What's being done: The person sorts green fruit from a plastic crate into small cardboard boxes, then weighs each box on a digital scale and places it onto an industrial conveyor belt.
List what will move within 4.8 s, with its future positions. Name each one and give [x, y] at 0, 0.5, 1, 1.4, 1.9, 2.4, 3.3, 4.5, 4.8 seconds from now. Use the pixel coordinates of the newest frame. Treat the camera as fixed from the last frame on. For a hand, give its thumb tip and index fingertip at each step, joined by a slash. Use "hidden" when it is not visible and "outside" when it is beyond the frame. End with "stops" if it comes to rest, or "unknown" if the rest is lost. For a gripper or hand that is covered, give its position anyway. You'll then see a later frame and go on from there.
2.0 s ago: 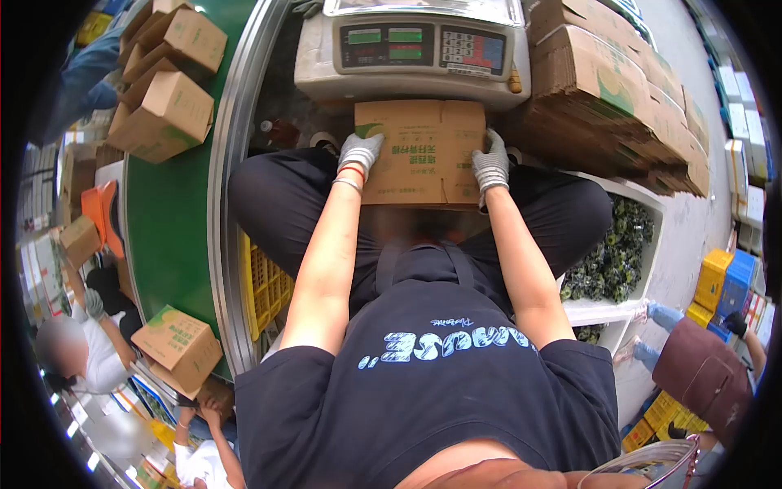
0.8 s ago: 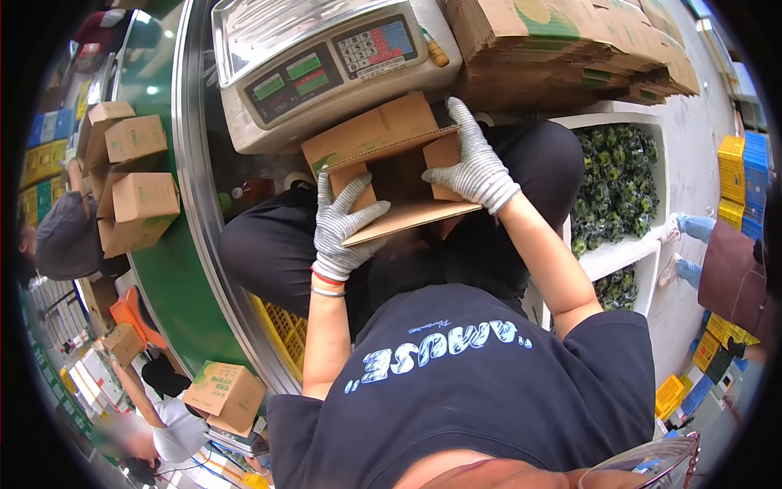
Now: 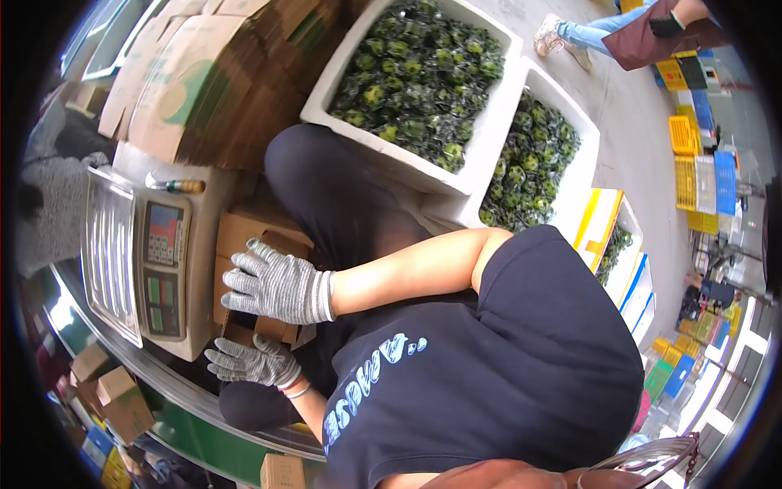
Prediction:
small cardboard box with green print: [259, 293] [280, 266] [235, 296] [274, 236] [276, 240] [108, 123] [219, 215] [252, 272] [259, 236]
first handful of wrapped green fruit: hidden hidden [530, 144] [275, 241] [257, 251] [250, 249] [228, 243] [263, 260] [255, 234]
second handful of wrapped green fruit: hidden hidden hidden hidden hidden hidden [392, 99] [295, 282] [282, 245]
left hand: [256, 333]/[216, 339] [260, 297]/[234, 274] [230, 351]/[192, 332] [243, 291]/[253, 247] [243, 301]/[240, 285] [225, 170]/[211, 156] [220, 208]/[225, 170] [252, 279]/[269, 238] [252, 272]/[265, 238]
right hand: [254, 305]/[233, 297] [495, 123]/[499, 109] [514, 140]/[531, 138] [340, 218]/[321, 161] [398, 123]/[411, 70] [394, 138]/[402, 85] [385, 109]/[401, 85] [447, 165]/[434, 132] [419, 162]/[431, 127]

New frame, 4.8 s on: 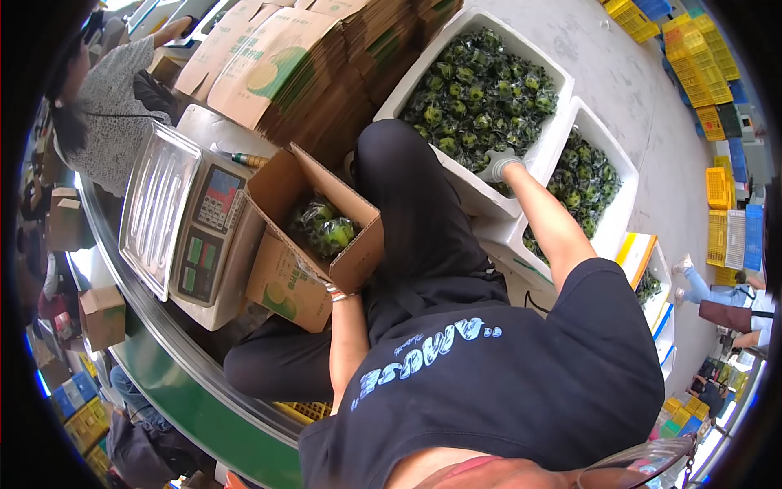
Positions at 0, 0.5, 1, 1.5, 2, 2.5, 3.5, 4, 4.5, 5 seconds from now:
small cardboard box with green print: [315, 220] [335, 217] [313, 233] [321, 233] [317, 236] [313, 239] [317, 231] [291, 239] [327, 228] [241, 225]
first handful of wrapped green fruit: [312, 218] [324, 214] [289, 223] [292, 224] [286, 228] [281, 232] [290, 222] [273, 223] hidden hidden
second handful of wrapped green fruit: [336, 233] [352, 234] [338, 251] hidden hidden hidden hidden hidden hidden hidden
third handful of wrapped green fruit: [486, 165] [504, 131] [330, 255] [337, 254] [333, 257] [330, 260] [334, 253] [309, 253] hidden hidden
fourth handful of wrapped green fruit: hidden hidden hidden hidden hidden hidden [464, 137] [465, 140] [329, 219] [227, 211]
right hand: [475, 180]/[488, 151] [516, 114]/[495, 105] [444, 146]/[433, 111] [466, 135]/[461, 119] [457, 165]/[449, 139] [479, 147]/[481, 157] [471, 148]/[462, 135] [459, 132]/[456, 130] [340, 216]/[329, 165] [301, 297]/[277, 262]

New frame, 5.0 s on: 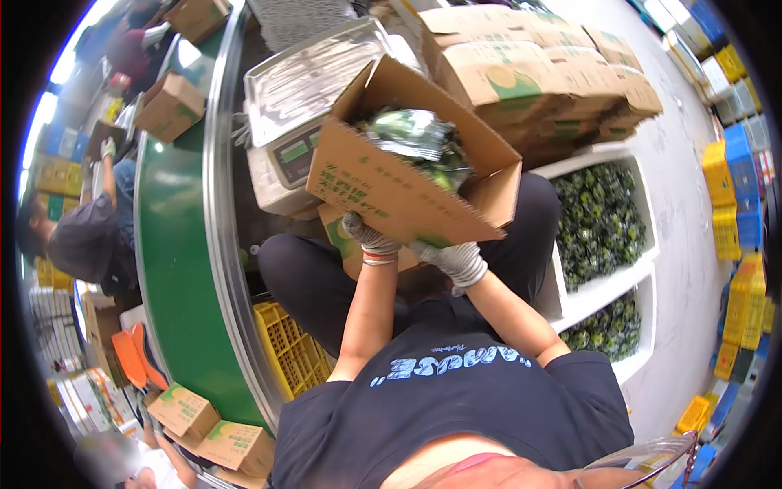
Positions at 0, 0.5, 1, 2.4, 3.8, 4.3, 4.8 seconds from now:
small cardboard box with green print: [413, 156] [294, 45] [289, 67] stops
fourth handful of wrapped green fruit: [413, 137] [295, 33] [274, 65] [274, 65] [274, 65] hidden hidden
single wrapped green fruit: hidden hidden hidden hidden hidden [281, 69] [452, 67]
left hand: [333, 220]/[353, 181] [213, 69]/[220, 48] [240, 73]/[220, 63] [241, 79]/[237, 64] [176, 140]/[171, 130] [242, 95]/[230, 77] [196, 115]/[199, 100]
right hand: [409, 248]/[419, 207] [357, 81]/[354, 18] [340, 24]/outside [303, 46]/[310, 37] [587, 206]/[608, 206] [272, 61]/[278, 47] [473, 46]/[447, 26]

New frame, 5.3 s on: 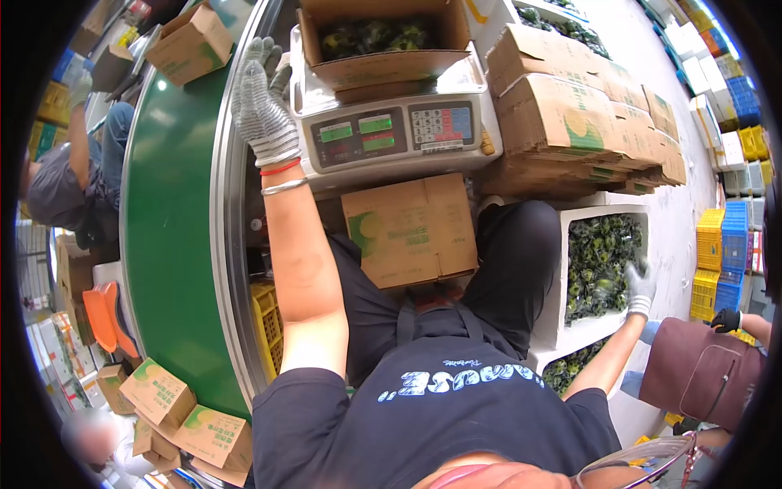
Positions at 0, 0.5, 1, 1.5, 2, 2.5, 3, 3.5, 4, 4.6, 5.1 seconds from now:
small cardboard box with green print: [382, 43] [378, 29] [375, 26] [225, 95] [150, 192] [151, 177] stops
small cardboard box with green print: [409, 230] [409, 230] [409, 230] [409, 230] [409, 230] [409, 229] [425, 228] [442, 232] [419, 232] [450, 251] [438, 251]
left hand: [249, 63]/[258, 43] [286, 31]/[298, 12] [317, 18]/[320, 17] [139, 121]/[125, 127] [164, 185]/[117, 201] [334, 201]/[307, 193] [362, 241]/[351, 232] [385, 286]/[380, 270] [374, 262]/[372, 239] [452, 303]/[436, 264] [443, 293]/[433, 272]
right hand: [629, 263]/[637, 258] [431, 45]/outside [423, 50]/outside [258, 142]/[264, 71] [210, 224]/[195, 172] [438, 223]/[464, 192] [482, 225]/[516, 194] [537, 206]/[507, 195] [490, 206]/[506, 185] [479, 236]/[509, 190] [476, 290]/[475, 264]

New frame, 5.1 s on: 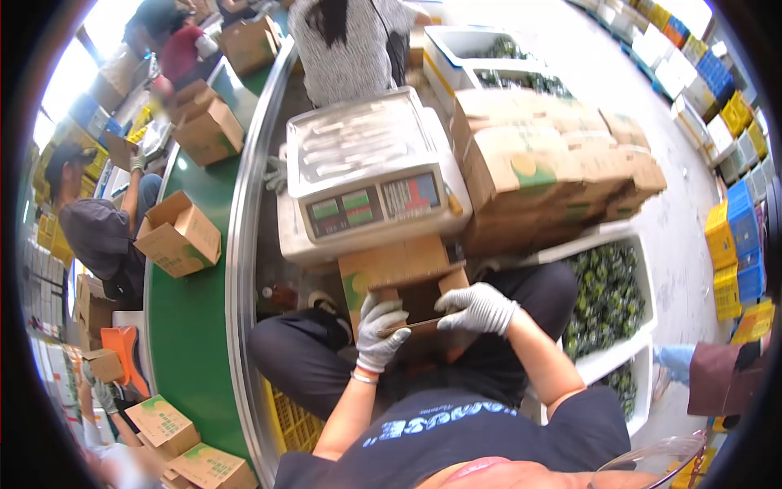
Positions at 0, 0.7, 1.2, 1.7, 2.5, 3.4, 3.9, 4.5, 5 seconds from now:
small cardboard box with green print: [418, 303] [414, 318] [392, 294] [399, 289] [459, 295] [467, 308] [487, 321] [471, 303] [465, 302]
fifth handful of wrapped green fruit: hidden hidden hidden hidden hidden [603, 403] [643, 356] [456, 307] [455, 309]
left hand: [413, 331]/[404, 315] [388, 318]/[370, 293] [350, 291]/[340, 280] [371, 286]/[366, 262] [423, 295]/[425, 248] [446, 312]/[461, 302] [441, 303]/[457, 293] [423, 296]/[447, 281] [425, 293]/[444, 282]
right hand: [442, 326]/[442, 305] [446, 316]/[457, 278] [415, 291]/[432, 249] [412, 281]/[425, 247] [559, 407]/[570, 402] [590, 398]/[612, 399] [630, 354]/[655, 350] [591, 269]/[611, 248] [563, 294]/[580, 271]

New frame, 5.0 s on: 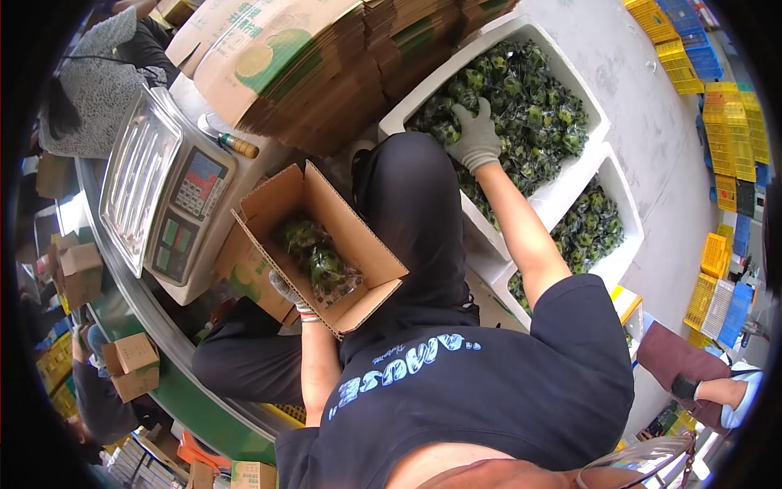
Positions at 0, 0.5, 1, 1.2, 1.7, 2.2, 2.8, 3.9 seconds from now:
small cardboard box with green print: [318, 248] [330, 251] [305, 257] [302, 254] [313, 254] [331, 256] [345, 247] [243, 265]
fifth handful of wrapped green fruit: [318, 257] [320, 263] [277, 247] [273, 241] [286, 238] [295, 240] [318, 228] [190, 268]
sixth handful of wrapped green fruit: [467, 116] [502, 103] [316, 281] [314, 279] [322, 279] [331, 282] [341, 262] [256, 304]
seventh handful of wrapped green fruit: hidden hidden hidden hidden [469, 187] [473, 181] [371, 287] [237, 264]
left hand: [272, 272]/[290, 236] [269, 283]/[289, 245] [275, 278]/[296, 242] [275, 281]/[295, 248] [277, 277]/[295, 247] [279, 275]/[294, 248] [279, 276]/[296, 245] [220, 290]/[230, 250]
right hand: [449, 150]/[459, 107] [491, 129]/[503, 89] [475, 180]/[481, 131] [455, 160]/[443, 118] [477, 210]/[451, 172] [471, 191]/[449, 178] [402, 273]/[392, 208] [307, 329]/[266, 248]

